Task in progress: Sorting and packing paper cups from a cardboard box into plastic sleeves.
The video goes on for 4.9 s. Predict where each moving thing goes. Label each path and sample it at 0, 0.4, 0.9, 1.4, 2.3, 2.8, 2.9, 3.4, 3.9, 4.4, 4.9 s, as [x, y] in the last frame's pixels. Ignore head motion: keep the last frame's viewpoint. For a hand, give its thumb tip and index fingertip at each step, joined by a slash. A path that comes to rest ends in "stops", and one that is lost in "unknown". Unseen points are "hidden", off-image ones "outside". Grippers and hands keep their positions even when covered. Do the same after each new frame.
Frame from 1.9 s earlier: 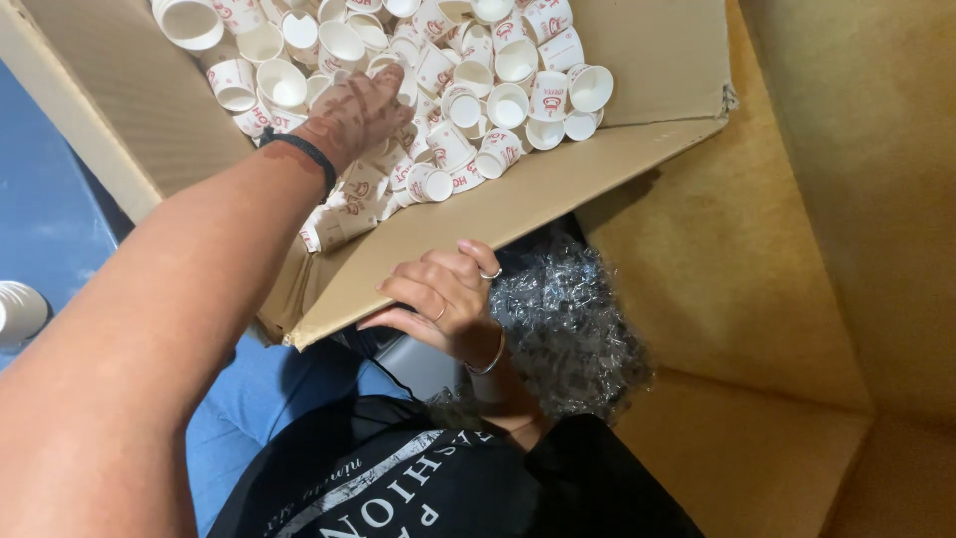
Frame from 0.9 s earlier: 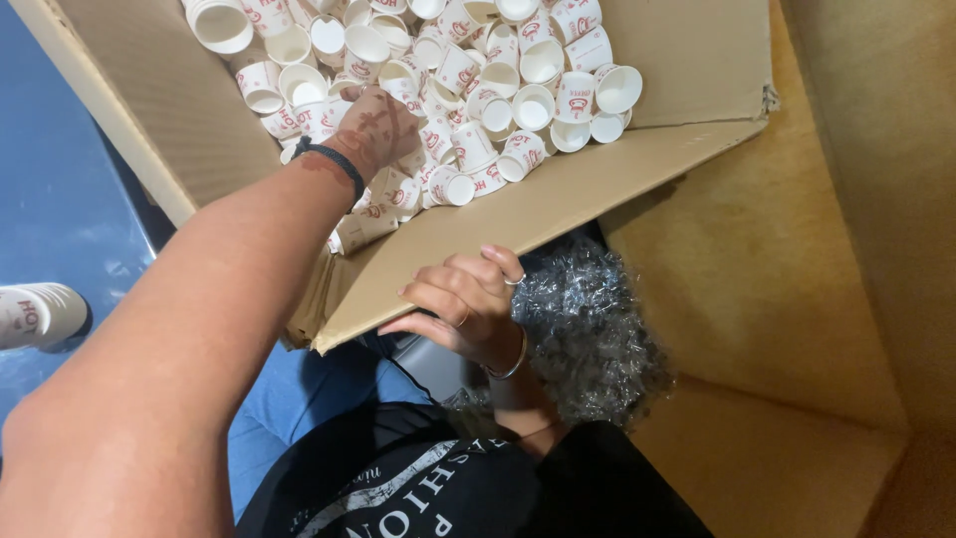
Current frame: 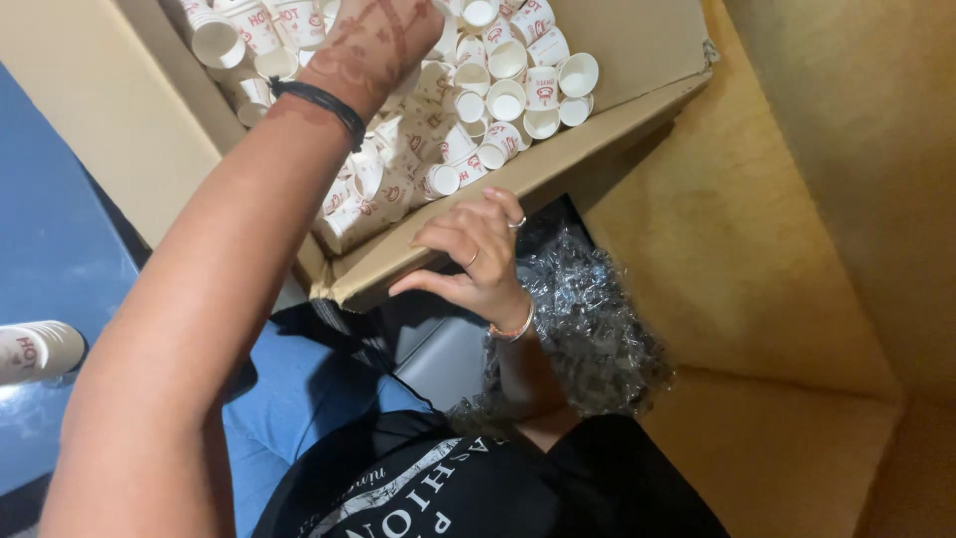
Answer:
large open cardboard box: [411, 112] [407, 119] [425, 129] stops
white paper cup with red print: hidden hidden hidden [206, 235] [9, 443] outside outside outside outside outside outside
white paper cup with red print: hidden [413, 60] [398, 118] [460, 177] [172, 366] [147, 344] [151, 340] [28, 420] outside outside [80, 364]
nested white paper cups: hidden hidden hidden hidden [102, 417] [95, 384] [105, 380] [28, 453] outside [20, 467] [27, 468]
left hand: [398, 41]/[402, 44] [383, 18]/outside [348, 106]/[327, 63] [221, 269]/[167, 245] [103, 458]/[60, 470] [25, 479]/outside [12, 478]/outside [20, 461]/[7, 467] [25, 449]/[17, 454] outside outside
right hand: [391, 289]/[419, 242] [384, 255]/[421, 177] [424, 178]/[477, 59] [494, 250]/[491, 141] [167, 417]/[181, 334] [145, 390]/[156, 319] [152, 385]/[159, 313] [74, 440]/[11, 391] [10, 492]/outside [48, 455]/outside [85, 407]/[61, 325]

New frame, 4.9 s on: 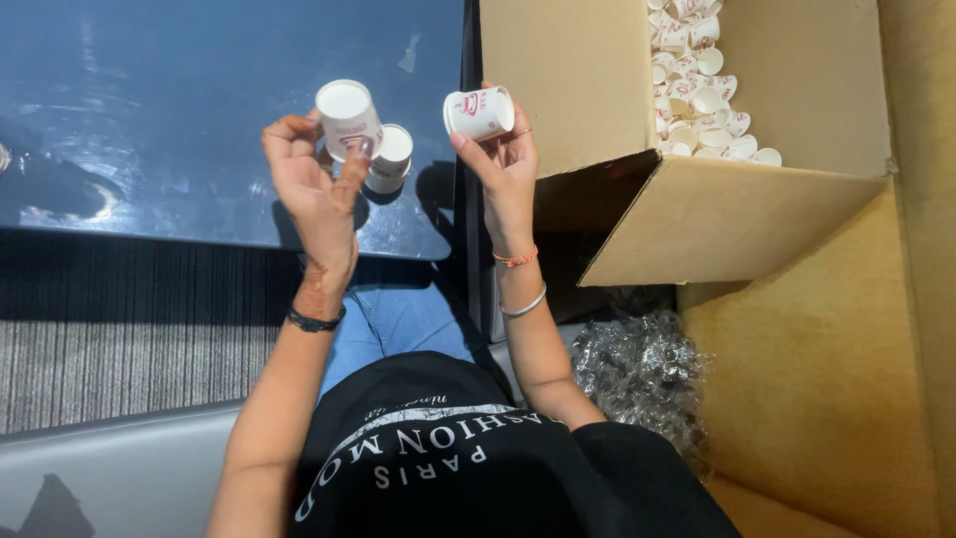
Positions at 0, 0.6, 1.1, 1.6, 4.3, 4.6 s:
white paper cup with red print: [348, 118] [388, 145] hidden hidden hidden hidden
white paper cup with red print: [478, 114] [475, 122] [415, 124] [393, 114] hidden hidden
left hand: [362, 145]/[308, 116] [414, 175]/[360, 107] [405, 169]/[385, 107] [391, 159]/[341, 98] unknown
right hand: [453, 140]/[488, 88] [455, 144]/[479, 103] [403, 150]/[423, 97] [381, 144]/[405, 79] [648, 114]/[652, 109] [649, 117]/[648, 107]

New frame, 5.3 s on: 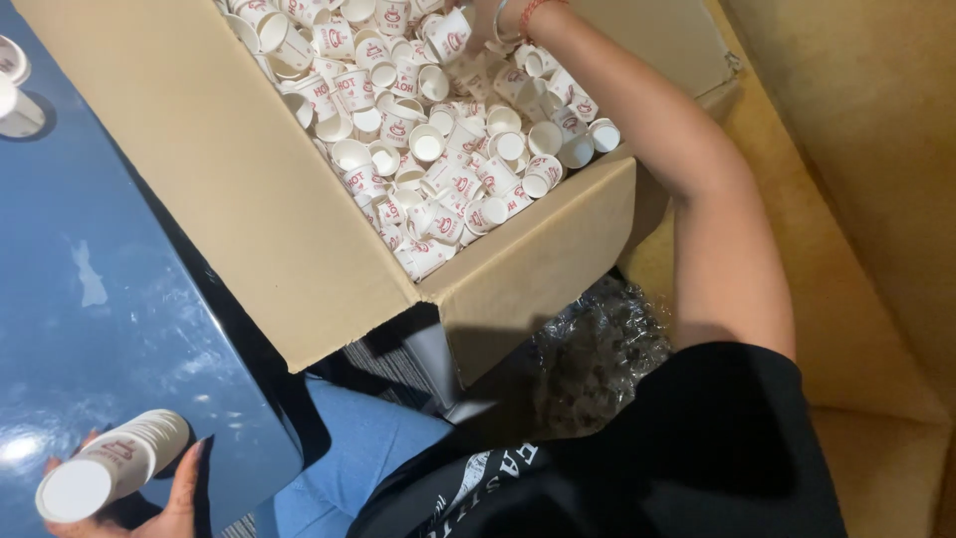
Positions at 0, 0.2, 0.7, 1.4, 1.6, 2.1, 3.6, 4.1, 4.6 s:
white paper cup with red print: [448, 34] [428, 7] [360, 387] outside outside [99, 521] hidden hidden hidden
white paper cup with red print: hidden hidden hidden outside outside [185, 521] outside stops
white paper cup with red print: hidden hidden hidden [226, 362] [246, 362] [266, 364] [258, 405] [277, 327] [168, 460]
left hand: [195, 454]/[49, 477] [173, 495]/outside outside outside outside [160, 504]/[55, 531] [134, 524]/outside [197, 480]/[59, 516] outside
right hand: [471, 69]/[467, 38] [453, 44]/[478, 30] [398, 397]/[346, 339] [178, 467]/[81, 455] [208, 450]/[140, 411] [229, 440]/[178, 389] [253, 499]/[189, 505] [276, 436]/[259, 370] outside/[134, 537]

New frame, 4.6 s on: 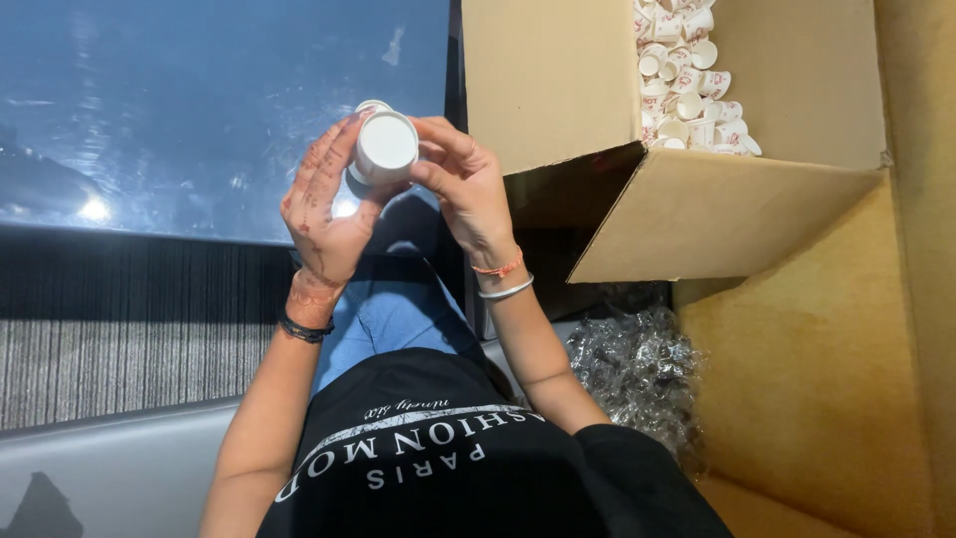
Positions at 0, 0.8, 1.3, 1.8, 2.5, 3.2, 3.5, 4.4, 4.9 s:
white paper cup with red print: [385, 146] [379, 121] [350, 85] stops
white paper cup with red print: hidden hidden hidden hidden hidden hidden hidden [549, 106] [556, 71]
left hand: [399, 185]/[354, 124] [387, 175]/[349, 120] [390, 175]/[357, 127] [362, 173]/[325, 128] unknown
right hand: [415, 170]/[413, 127] [375, 145]/[396, 106] [472, 204]/[471, 161] [713, 94]/[725, 94] [561, 163]/[526, 110] [534, 155]/[523, 132] [540, 164]/[533, 158] [540, 163]/[543, 146] [568, 103]/[565, 89]

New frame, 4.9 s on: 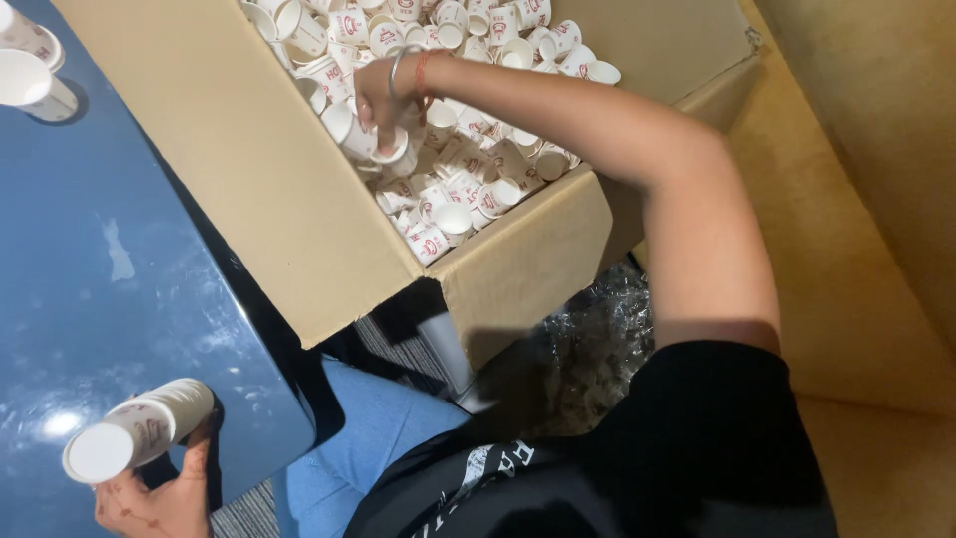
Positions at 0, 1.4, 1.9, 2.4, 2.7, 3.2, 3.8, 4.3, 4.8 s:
white paper cup with red print: [350, 129] outside outside outside outside hidden hidden hidden hidden
white paper cup with red print: [394, 151] [292, 517] [318, 485] [305, 501] outside outside [127, 536] [127, 536] hidden
white paper cup with red print: hidden [317, 382] [341, 366] [333, 380] [335, 381] [339, 382] [312, 386] [179, 439] [160, 475]
left hand: [214, 422]/[139, 428] outside outside outside outside outside [208, 530]/outside [232, 452]/[143, 457] [238, 458]/[133, 473]
right hand: [390, 154]/[379, 129] [293, 514]/[244, 530] [318, 478]/[280, 486] [306, 496]/[268, 501] [284, 533]/[247, 531] [297, 499]/[269, 410] [286, 508]/[247, 431] outside outside

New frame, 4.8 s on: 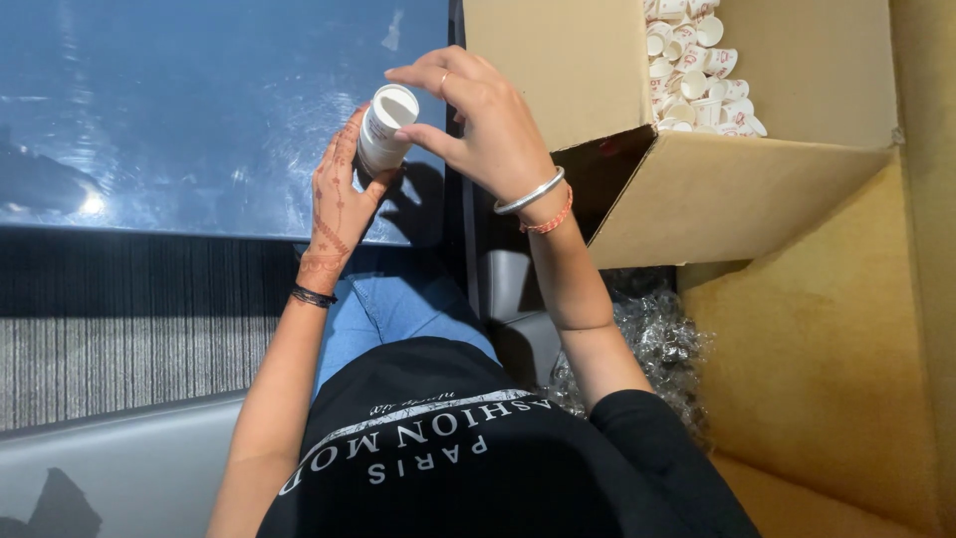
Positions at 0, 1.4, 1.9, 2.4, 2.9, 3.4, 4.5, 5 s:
white paper cup with red print: [391, 114] [361, 109] [361, 109] [361, 109] [361, 109] hidden hidden hidden
white paper cup with red print: hidden hidden [635, 77] outside [410, 220] [399, 124] [384, 148] hidden
white paper cup with red print: hidden hidden hidden outside [437, 163] [520, 157] [417, 117] [395, 114]
left hand: [399, 170]/[364, 107] [380, 154]/[352, 110] [403, 140]/[367, 93] [390, 205]/[337, 126] [409, 247]/[365, 190] [412, 160]/[379, 98] [392, 191]/[362, 140] [393, 188]/[363, 138]
right hand: [404, 135]/[393, 75] [636, 134]/[623, 113] [650, 57]/[642, 56] [714, 49]/[729, 19] [451, 222]/[444, 204] [543, 192]/[547, 191] [408, 150]/[408, 84] [388, 154]/[387, 84]

